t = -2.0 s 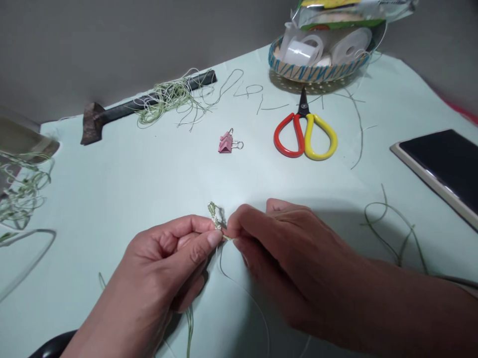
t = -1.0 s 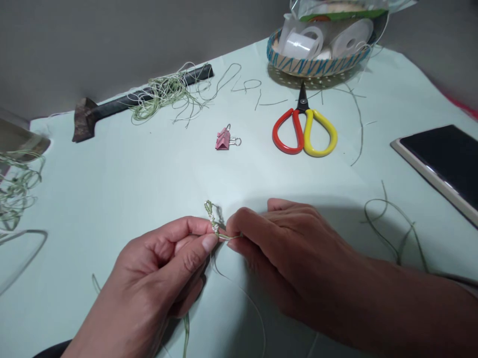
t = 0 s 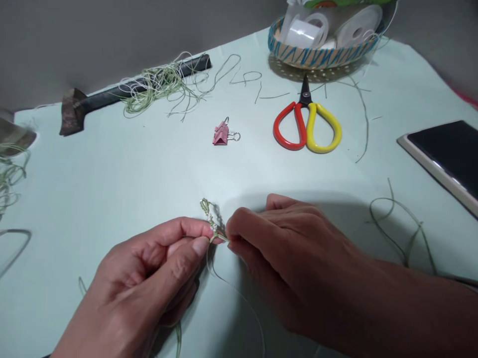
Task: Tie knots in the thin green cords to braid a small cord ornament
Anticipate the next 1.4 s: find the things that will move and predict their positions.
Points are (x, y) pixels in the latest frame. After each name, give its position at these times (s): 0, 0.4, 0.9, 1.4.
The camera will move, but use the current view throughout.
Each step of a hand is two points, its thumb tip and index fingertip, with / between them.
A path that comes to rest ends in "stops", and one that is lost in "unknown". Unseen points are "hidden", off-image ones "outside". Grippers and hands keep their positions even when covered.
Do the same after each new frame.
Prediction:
left hand: (203, 241)/(208, 228) (215, 244)/(209, 244) (217, 237)/(211, 245) (215, 250)/(213, 273)
right hand: (244, 243)/(247, 268) (244, 244)/(246, 270) (251, 244)/(255, 272) (267, 250)/(276, 278)

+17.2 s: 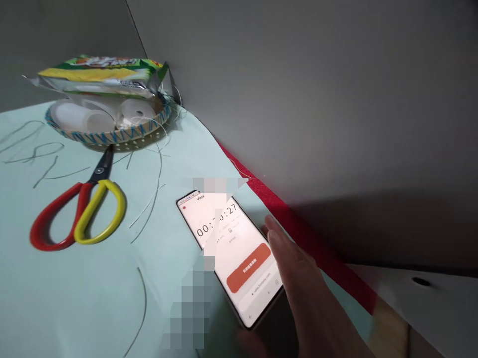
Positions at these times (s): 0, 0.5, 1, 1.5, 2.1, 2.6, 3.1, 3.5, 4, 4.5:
right hand: (253, 307)/(275, 233) (260, 290)/(278, 222) outside/(201, 323) outside unknown

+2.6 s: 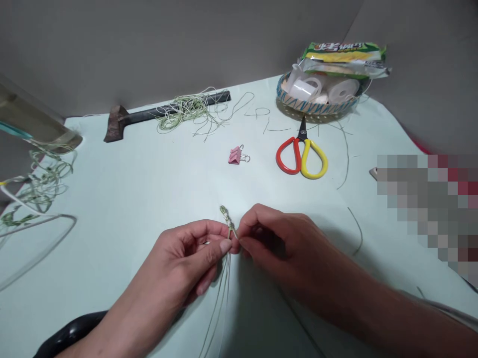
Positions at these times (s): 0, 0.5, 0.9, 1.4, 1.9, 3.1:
left hand: (238, 234)/(237, 242) (224, 231)/(230, 249) (238, 233)/(232, 240) (233, 231)/(224, 248) (227, 236)/(229, 265) (229, 249)/(217, 271)
right hand: (248, 241)/(242, 250) (248, 240)/(242, 245) (246, 247)/(240, 240) (248, 245)/(240, 242) (253, 243)/(243, 242) (255, 245)/(240, 249)

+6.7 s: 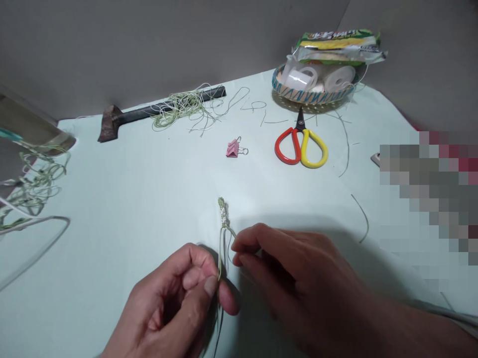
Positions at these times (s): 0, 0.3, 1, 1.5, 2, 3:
right hand: (243, 258)/(239, 269) (248, 268)/(234, 286) (239, 287)/(229, 282) (217, 276)/(225, 250) (223, 278)/(227, 258) (223, 278)/(229, 265)

